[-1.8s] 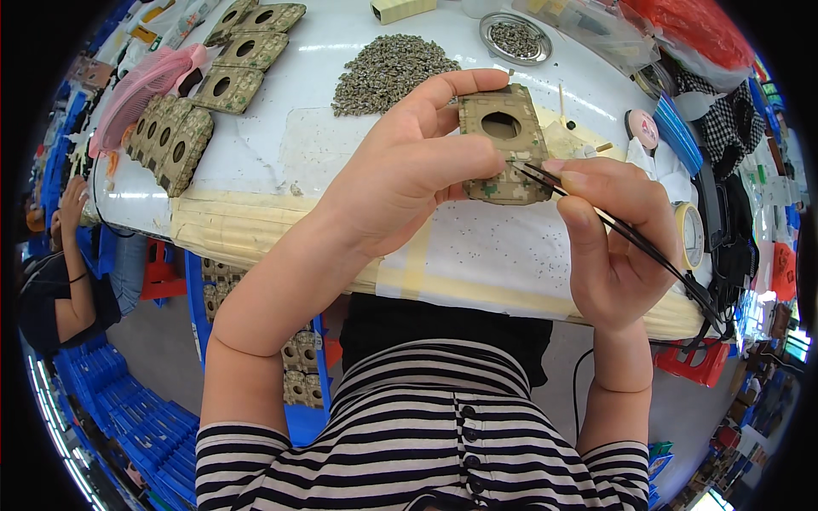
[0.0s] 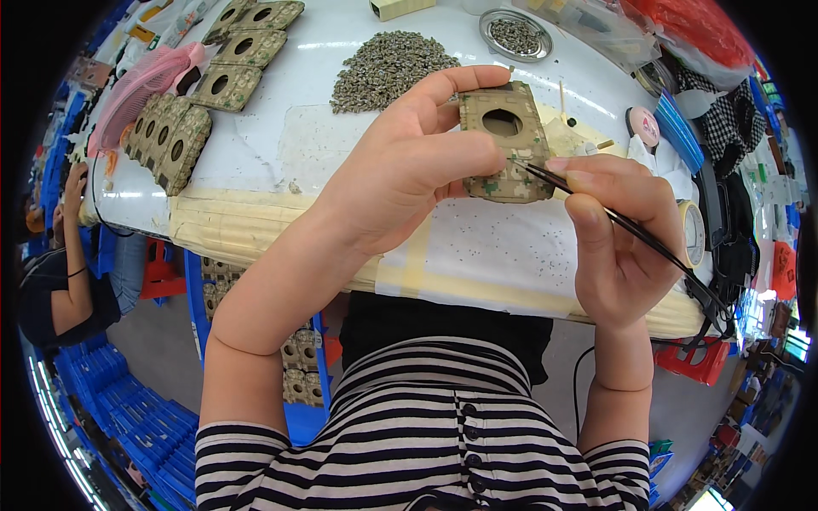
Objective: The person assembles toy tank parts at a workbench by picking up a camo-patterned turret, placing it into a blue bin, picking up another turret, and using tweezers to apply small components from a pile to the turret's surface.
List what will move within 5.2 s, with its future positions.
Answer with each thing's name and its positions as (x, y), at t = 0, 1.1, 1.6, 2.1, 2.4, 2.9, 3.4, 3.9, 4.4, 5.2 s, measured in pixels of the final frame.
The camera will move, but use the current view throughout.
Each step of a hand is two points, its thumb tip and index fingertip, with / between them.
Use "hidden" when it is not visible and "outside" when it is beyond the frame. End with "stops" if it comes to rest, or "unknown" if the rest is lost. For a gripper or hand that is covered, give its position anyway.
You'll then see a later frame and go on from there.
camouflage toy tank turret: hidden (483, 111) (492, 125) (505, 148) (509, 157) (508, 155) (506, 156) (500, 156) stops
black tweezers: (631, 226) (682, 221) (642, 190) (682, 227) (648, 218) (644, 217) (673, 212) (653, 273) (631, 283) (628, 279)
thin glue applicator needle with tan handle: (605, 144) (605, 144) (605, 144) (632, 175) (600, 177) (593, 176) (642, 158) (600, 157) stops
right hand: (551, 201)/(578, 179) (646, 190)/(639, 168) (609, 150)/(623, 138) (631, 174)/(646, 167) (607, 173)/(606, 170) (596, 171)/(600, 169) (652, 155)/(656, 159) (626, 249)/(652, 208) (600, 270)/(604, 267) (600, 264)/(601, 265)

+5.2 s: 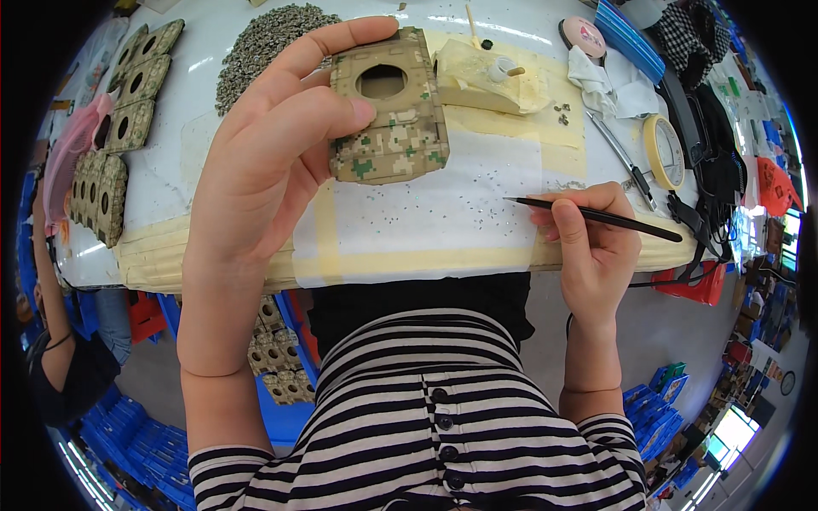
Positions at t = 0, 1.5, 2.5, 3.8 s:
black tweezers: (596, 215) hidden (591, 96) (591, 105)
left hand: (358, 101)/(381, 39) (374, 115)/(413, 45) (374, 114)/(412, 46) unknown

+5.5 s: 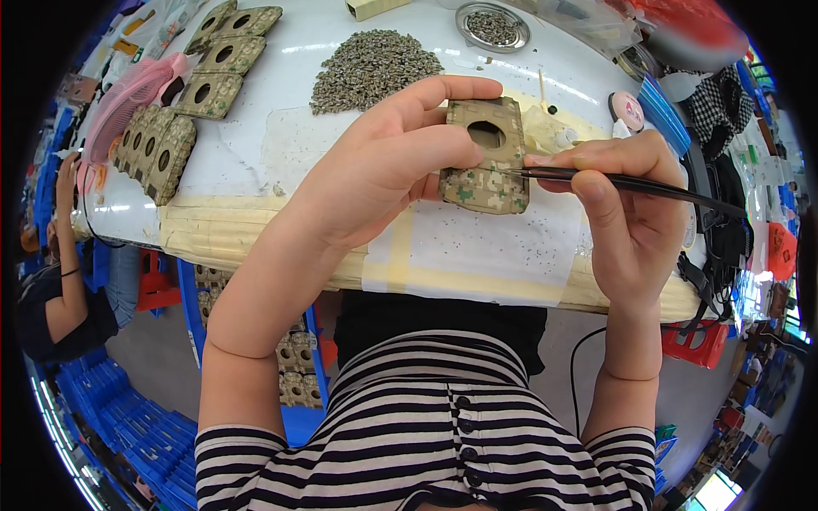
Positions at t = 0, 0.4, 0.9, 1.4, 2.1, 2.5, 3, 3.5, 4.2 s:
camouflage toy tank turret: hidden (488, 157) (483, 146) (482, 145) (488, 159) (490, 163) (491, 163) (488, 160) (472, 121)
black tweezers: (629, 181) (636, 171) (684, 194) (629, 187) (678, 204) (632, 185) (630, 183) (669, 183) (593, 266)
thin glue applicator needle with tan handle: (578, 143) (578, 143) (578, 143) (580, 140) (627, 162) (582, 160) (577, 157) (622, 131) (578, 144)
right hand: (578, 179)/(579, 165) (618, 166)/(599, 148) (660, 153)/(652, 144) (590, 148)/(601, 137) (627, 158)/(631, 146) (607, 152)/(579, 149) (589, 149)/(577, 146) (634, 131)/(632, 133) (550, 252)/(586, 201)

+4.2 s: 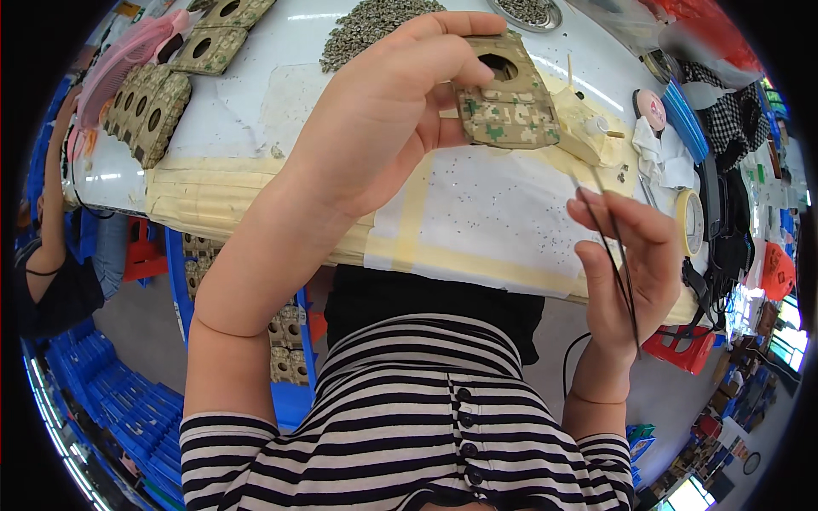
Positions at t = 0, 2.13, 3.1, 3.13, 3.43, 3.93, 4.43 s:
camouflage toy tank turret: (505, 92) (502, 99) (503, 98) (503, 97) (502, 97) (504, 104) (508, 145)
black tweezers: (616, 262) (584, 227) (584, 230) (584, 230) (583, 230) (698, 247) (707, 197)
left hand: (473, 47)/(504, 35) (490, 38)/(510, 39) (485, 38)/(504, 41) (486, 37)/(504, 41) (487, 33)/(507, 38) (499, 57)/(522, 50) (530, 112)/(552, 104)
right hand: (573, 242)/(613, 193) (538, 216)/(543, 216) (536, 219)/(542, 219) (536, 219)/(542, 219) (539, 221)/(543, 219) (697, 234)/(673, 215) (661, 187)/(655, 167)

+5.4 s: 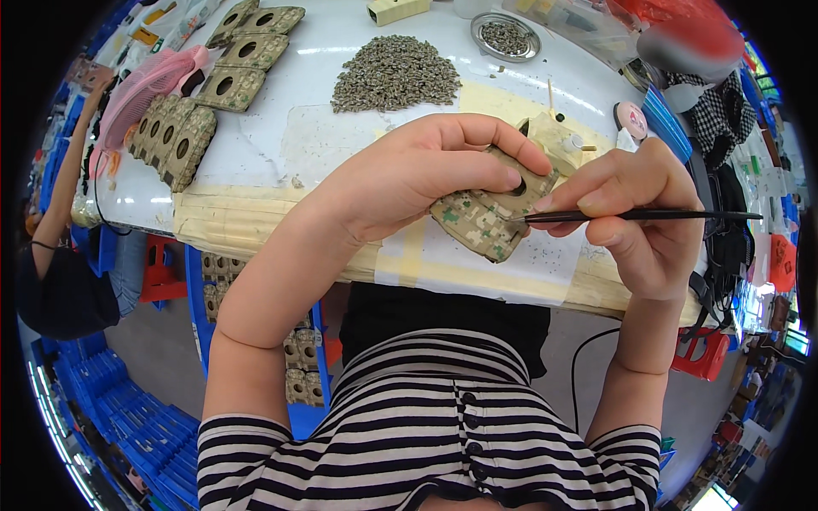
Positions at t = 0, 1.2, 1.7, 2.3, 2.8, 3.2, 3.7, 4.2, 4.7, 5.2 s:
camouflage toy tank turret: (495, 202) (495, 204) (495, 204) (493, 203) (494, 205) (492, 206) (491, 206) (498, 169) stops
black tweezers: (639, 213) (639, 220) (640, 223) (639, 224) (638, 224) (637, 226) (636, 227) (666, 196) (645, 221) (643, 222)
left hand: (516, 176)/(540, 167) (515, 178)/(540, 167) (514, 180)/(541, 168) (516, 179)/(542, 167) (517, 180)/(542, 168) (517, 179)/(542, 168) (516, 179)/(541, 168) (508, 154)/(533, 132) (502, 160)/(529, 125) (505, 164)/(528, 126)
right hand: (584, 241)/(589, 192) (586, 250)/(594, 201) (586, 250)/(595, 205) (584, 257)/(594, 207) (585, 256)/(594, 206) (584, 254)/(593, 208) (577, 256)/(590, 210) (644, 213)/(632, 169) (571, 222)/(598, 194) (569, 225)/(597, 197)

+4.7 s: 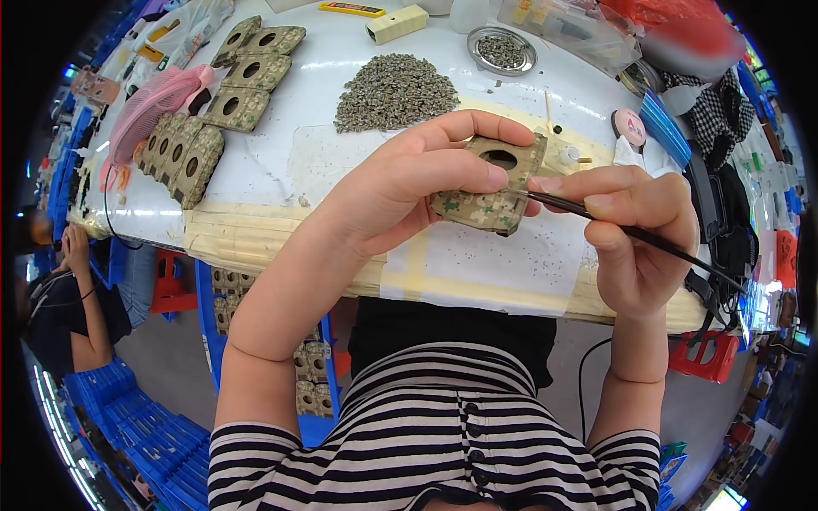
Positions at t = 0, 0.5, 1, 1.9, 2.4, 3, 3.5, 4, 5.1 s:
camouflage toy tank turret: (491, 181) (490, 181) (492, 180) (490, 183) (490, 184) (494, 181) (490, 159) (491, 159) (496, 165)
black tweezers: (636, 231) (634, 233) (631, 238) (627, 239) (630, 238) (651, 227) (701, 216) (623, 194) (622, 203)
thin glue applicator needle with tan handle: (584, 160) (584, 160) (584, 160) (584, 160) (584, 160) (584, 160) (584, 160) (585, 157) (573, 187)
left hand: (497, 177)/(524, 140) (500, 181)/(523, 141) (493, 178)/(526, 139) (491, 182)/(524, 140) (494, 186)/(523, 142) (490, 146)/(526, 132) (474, 114)/(511, 108) (498, 166)/(507, 107) (501, 175)/(516, 111)
right hand: (563, 236)/(590, 207) (561, 239)/(589, 210) (555, 245)/(586, 211) (568, 251)/(591, 214) (569, 254)/(593, 216) (620, 249)/(626, 194) (690, 202)/(680, 183) (590, 168)/(598, 156) (576, 188)/(578, 180)

